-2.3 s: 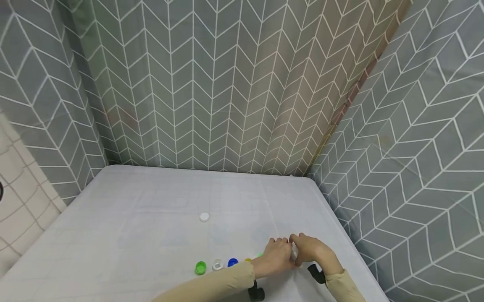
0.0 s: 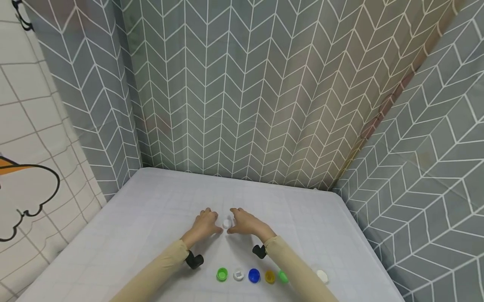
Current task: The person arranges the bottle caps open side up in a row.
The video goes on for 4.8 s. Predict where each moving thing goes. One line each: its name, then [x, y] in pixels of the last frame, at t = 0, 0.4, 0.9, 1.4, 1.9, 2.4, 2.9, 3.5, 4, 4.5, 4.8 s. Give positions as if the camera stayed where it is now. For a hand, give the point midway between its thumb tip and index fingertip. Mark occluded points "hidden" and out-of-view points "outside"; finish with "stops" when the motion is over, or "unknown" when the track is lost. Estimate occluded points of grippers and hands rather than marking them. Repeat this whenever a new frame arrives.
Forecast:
small white bottle cap: [227, 223] [227, 223] [227, 223] [230, 221] [233, 219] [238, 222] [239, 219] [236, 220] [239, 223] [256, 224] [273, 228]
left hand: [217, 228] [221, 228] [223, 228] [226, 226] [231, 224] [234, 225] [235, 222] [234, 223] [237, 227] [252, 231] [269, 233]
right hand: [227, 223] [226, 228] [225, 228] [228, 225] [232, 222] [236, 225] [236, 223] [235, 223] [238, 228] [255, 228] [272, 231]

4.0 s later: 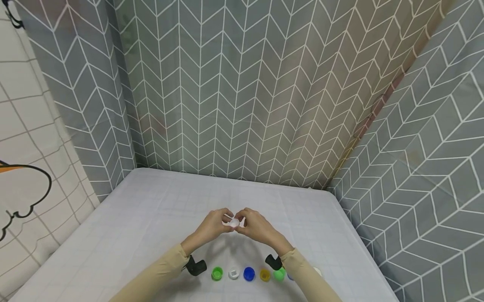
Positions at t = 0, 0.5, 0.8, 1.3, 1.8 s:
small white bottle cap: [234, 222] [251, 223] [267, 226] [296, 234] [316, 256]
left hand: [232, 226] [247, 229] [264, 232] [293, 240] [312, 263]
right hand: [233, 227] [250, 227] [267, 230] [296, 238] [316, 261]

